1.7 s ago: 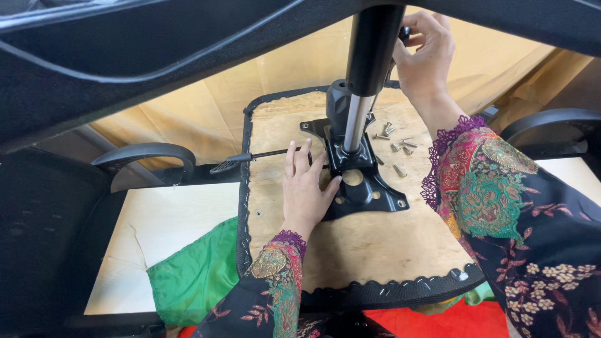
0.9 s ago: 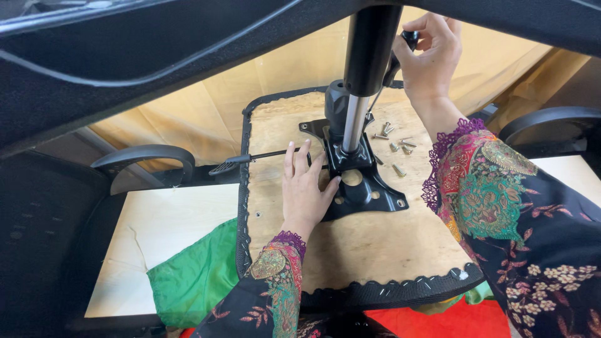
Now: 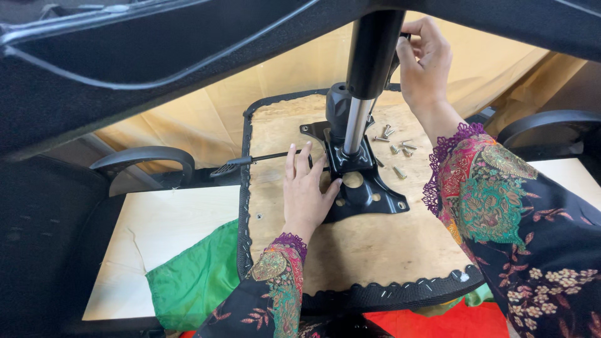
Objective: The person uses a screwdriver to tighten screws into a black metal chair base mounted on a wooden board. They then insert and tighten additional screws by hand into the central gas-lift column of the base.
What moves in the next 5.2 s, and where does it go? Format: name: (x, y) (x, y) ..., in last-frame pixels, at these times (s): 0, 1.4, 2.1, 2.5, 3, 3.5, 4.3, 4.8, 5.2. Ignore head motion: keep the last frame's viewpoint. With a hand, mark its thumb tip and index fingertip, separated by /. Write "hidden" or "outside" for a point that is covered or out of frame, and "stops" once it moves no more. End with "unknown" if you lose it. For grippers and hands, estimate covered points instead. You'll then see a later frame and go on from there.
right hand: (400, 37)/(399, 32) (395, 38)/(398, 40) (400, 36)/(405, 34) (404, 41)/(410, 37) (393, 40)/(407, 42) (384, 41)/(399, 44) (386, 41)/(400, 45) (390, 46)/(397, 43) (392, 46)/(401, 44)

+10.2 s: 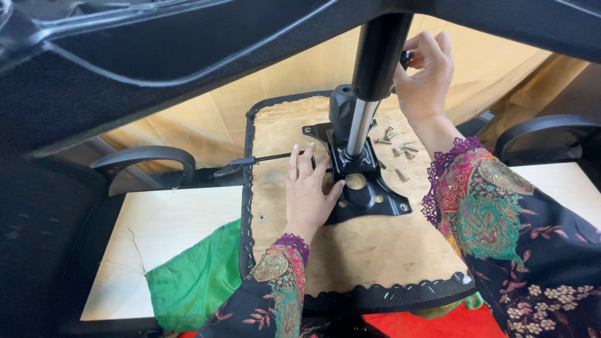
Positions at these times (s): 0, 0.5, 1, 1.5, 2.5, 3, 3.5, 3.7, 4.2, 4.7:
right hand: (389, 52)/(405, 55) (394, 52)/(402, 52) (400, 50)/(402, 46) (392, 53)/(403, 56) (410, 53)/(408, 47) (394, 54)/(405, 52) (401, 56)/(408, 56) (404, 58)/(412, 55) (403, 57)/(409, 54) (409, 57)/(410, 48)

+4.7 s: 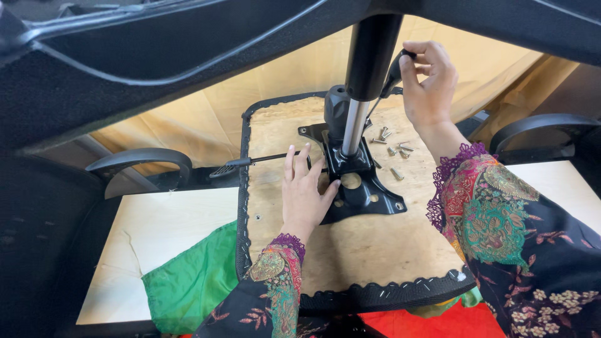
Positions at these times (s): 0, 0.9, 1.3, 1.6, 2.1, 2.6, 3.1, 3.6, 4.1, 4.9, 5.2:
right hand: (404, 57)/(405, 47) (394, 60)/(395, 49) (389, 63)/(400, 54) (402, 56)/(400, 48) (390, 61)/(395, 53) (388, 62)/(393, 56) (399, 54)/(398, 46) (390, 62)/(402, 58) (397, 58)/(405, 55) (398, 59)/(409, 58) (402, 61)/(408, 51)

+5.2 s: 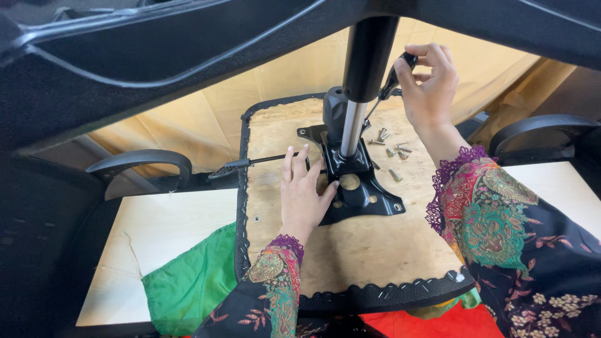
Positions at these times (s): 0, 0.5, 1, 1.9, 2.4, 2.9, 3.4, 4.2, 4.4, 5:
right hand: (401, 62)/(406, 53) (396, 60)/(406, 56) (403, 60)/(402, 49) (384, 65)/(395, 58) (391, 59)/(397, 52) (392, 61)/(395, 52) (386, 68)/(397, 61) (391, 68)/(395, 58) stops

